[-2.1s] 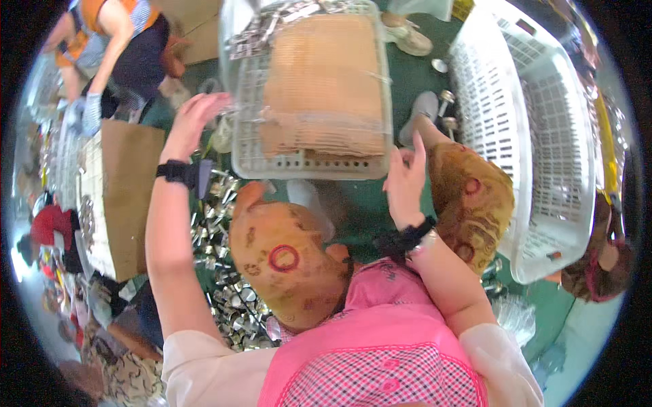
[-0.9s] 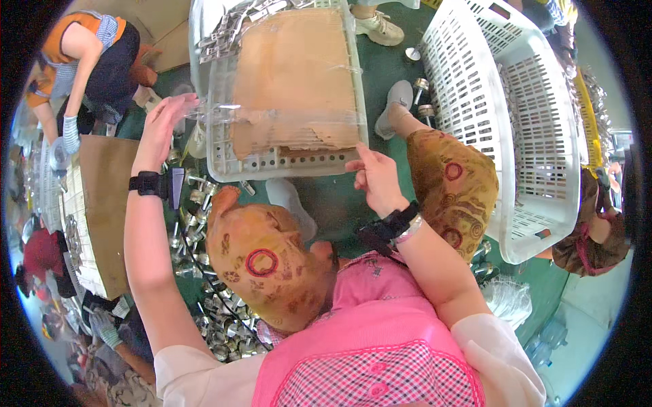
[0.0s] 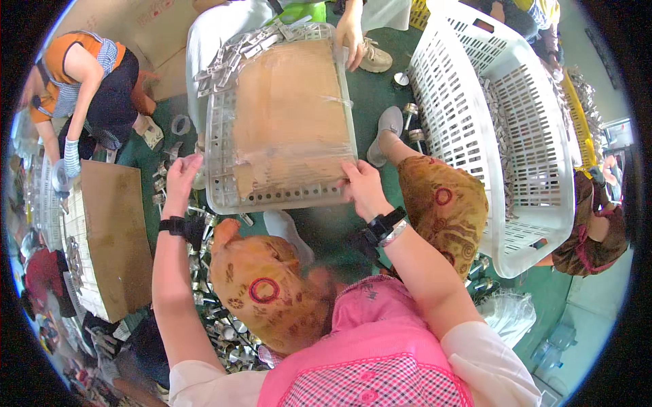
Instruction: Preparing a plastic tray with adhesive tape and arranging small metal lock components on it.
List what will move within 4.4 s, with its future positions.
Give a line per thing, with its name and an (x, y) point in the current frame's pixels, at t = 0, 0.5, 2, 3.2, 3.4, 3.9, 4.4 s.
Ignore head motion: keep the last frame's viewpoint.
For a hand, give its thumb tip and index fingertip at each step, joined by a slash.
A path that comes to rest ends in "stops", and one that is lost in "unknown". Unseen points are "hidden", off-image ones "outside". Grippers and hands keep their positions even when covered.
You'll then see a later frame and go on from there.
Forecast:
strip of clear adhesive tape: (277, 156) (284, 163) (296, 155) (293, 169) (295, 164) (306, 158) (305, 160)
left hand: (197, 158)/(197, 159) (209, 158)/(206, 166) (260, 176)/(238, 143) (244, 180)/(231, 144) (246, 179)/(228, 155) (245, 177)/(234, 145) (255, 179)/(237, 145)
right hand: (345, 160)/(341, 167) (350, 169)/(348, 183) (364, 156)/(361, 144) (357, 165)/(353, 160) (359, 168)/(351, 162) (366, 153)/(371, 151) (366, 159)/(372, 160)

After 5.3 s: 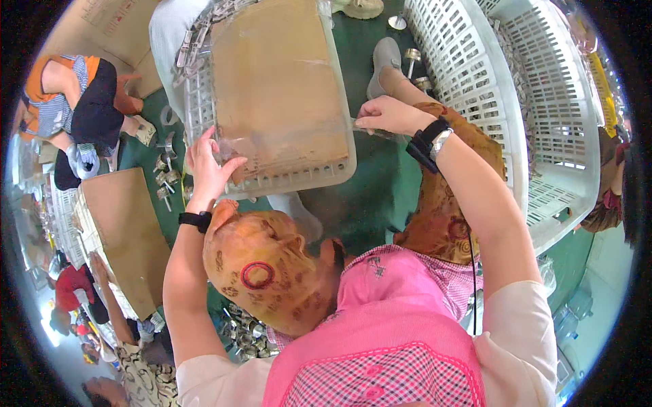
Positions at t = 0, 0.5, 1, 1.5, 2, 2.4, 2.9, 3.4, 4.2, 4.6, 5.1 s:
brown cardboard sheet: (275, 86) (275, 86) (275, 86) (275, 86) (275, 86) (272, 75) (260, 69) (235, 78) (116, 133) (115, 152) (76, 214)
strip of clear adhesive tape: (287, 132) (286, 137) (286, 138) (287, 134) (284, 136) (287, 132) (282, 130) (266, 121) (124, 201) (129, 216) (97, 243)
left hand: (241, 161)/(213, 128) (241, 163)/(213, 133) (245, 162)/(215, 132) (244, 162)/(214, 131) (244, 161)/(215, 131) (245, 161)/(216, 128) (243, 157)/(214, 128) (241, 154)/(216, 132) (169, 193)/(175, 185) (161, 212)/(169, 207) (129, 264)/(136, 251)
right hand: (359, 125)/(364, 127) (361, 126)/(367, 129) (363, 129)/(371, 130) (363, 127)/(372, 130) (361, 126)/(370, 131) (362, 121)/(372, 127) (356, 122)/(368, 127) (321, 98)/(323, 102) (85, 218)/(89, 206) (97, 226)/(96, 220) (64, 252)/(69, 245)

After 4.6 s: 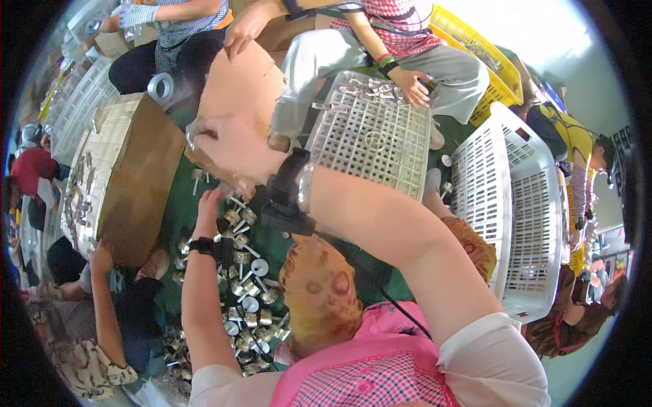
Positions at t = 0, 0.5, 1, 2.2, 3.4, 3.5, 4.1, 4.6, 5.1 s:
brown cardboard sheet: (236, 104) (161, 104) (352, 132) (381, 167) stops
strip of clear adhesive tape: (204, 163) (160, 151) (350, 177) (383, 193) (375, 194) stops
left hand: (219, 187)/(223, 189) (145, 203)/(160, 199) (223, 165)/(225, 170) (293, 149)/(277, 154) (292, 152)/(277, 156) (292, 152)/(277, 156) (288, 154)/(275, 158) (288, 160)/(272, 164) (292, 160)/(275, 165)
right hand: (198, 138)/(194, 133) (180, 110)/(178, 114) (445, 185)/(439, 187) (443, 223)/(442, 225) (428, 222)/(427, 224) stops

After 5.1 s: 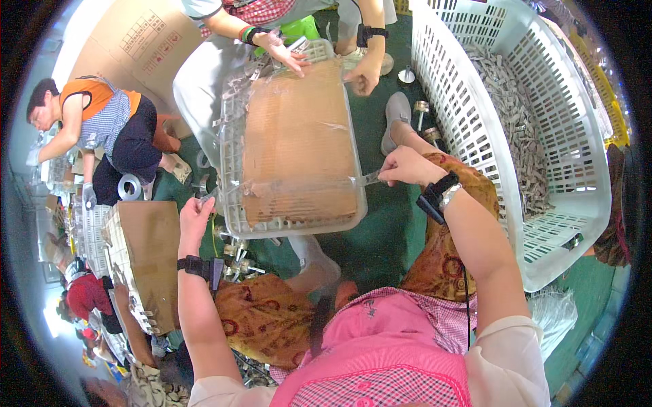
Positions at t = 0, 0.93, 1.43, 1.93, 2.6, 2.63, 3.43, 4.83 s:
left hand: (212, 200)/(202, 213) (211, 206)/(199, 217) (212, 206)/(201, 217) (212, 201)/(201, 216) (210, 203)/(204, 213) (210, 203)/(204, 214) (217, 201)/(205, 215) (225, 206)/(212, 218)
right hand: (383, 177)/(388, 178) (382, 176)/(386, 178) (386, 175)/(391, 176) (385, 179)/(390, 182) (382, 175)/(387, 178) (382, 176)/(387, 178) (376, 178)/(383, 183) (360, 177)/(365, 171)

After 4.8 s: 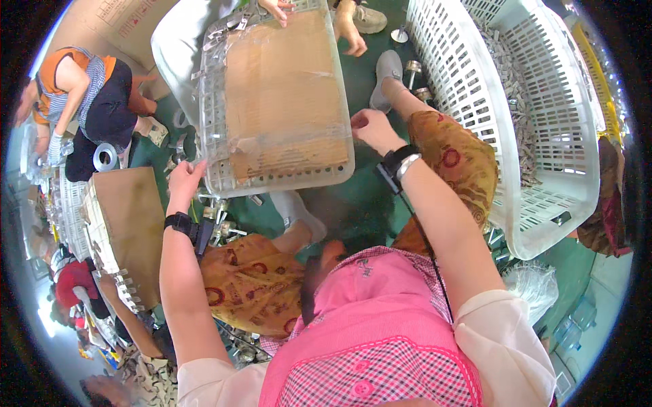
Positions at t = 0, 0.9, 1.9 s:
strip of clear adhesive tape: (280, 138) (277, 140) (252, 132)
left hand: (204, 162)/(190, 177) (210, 161)/(197, 173) (209, 147)/(196, 152)
right hand: (350, 129)/(355, 124) (351, 125)/(347, 130) (272, 174)/(251, 144)

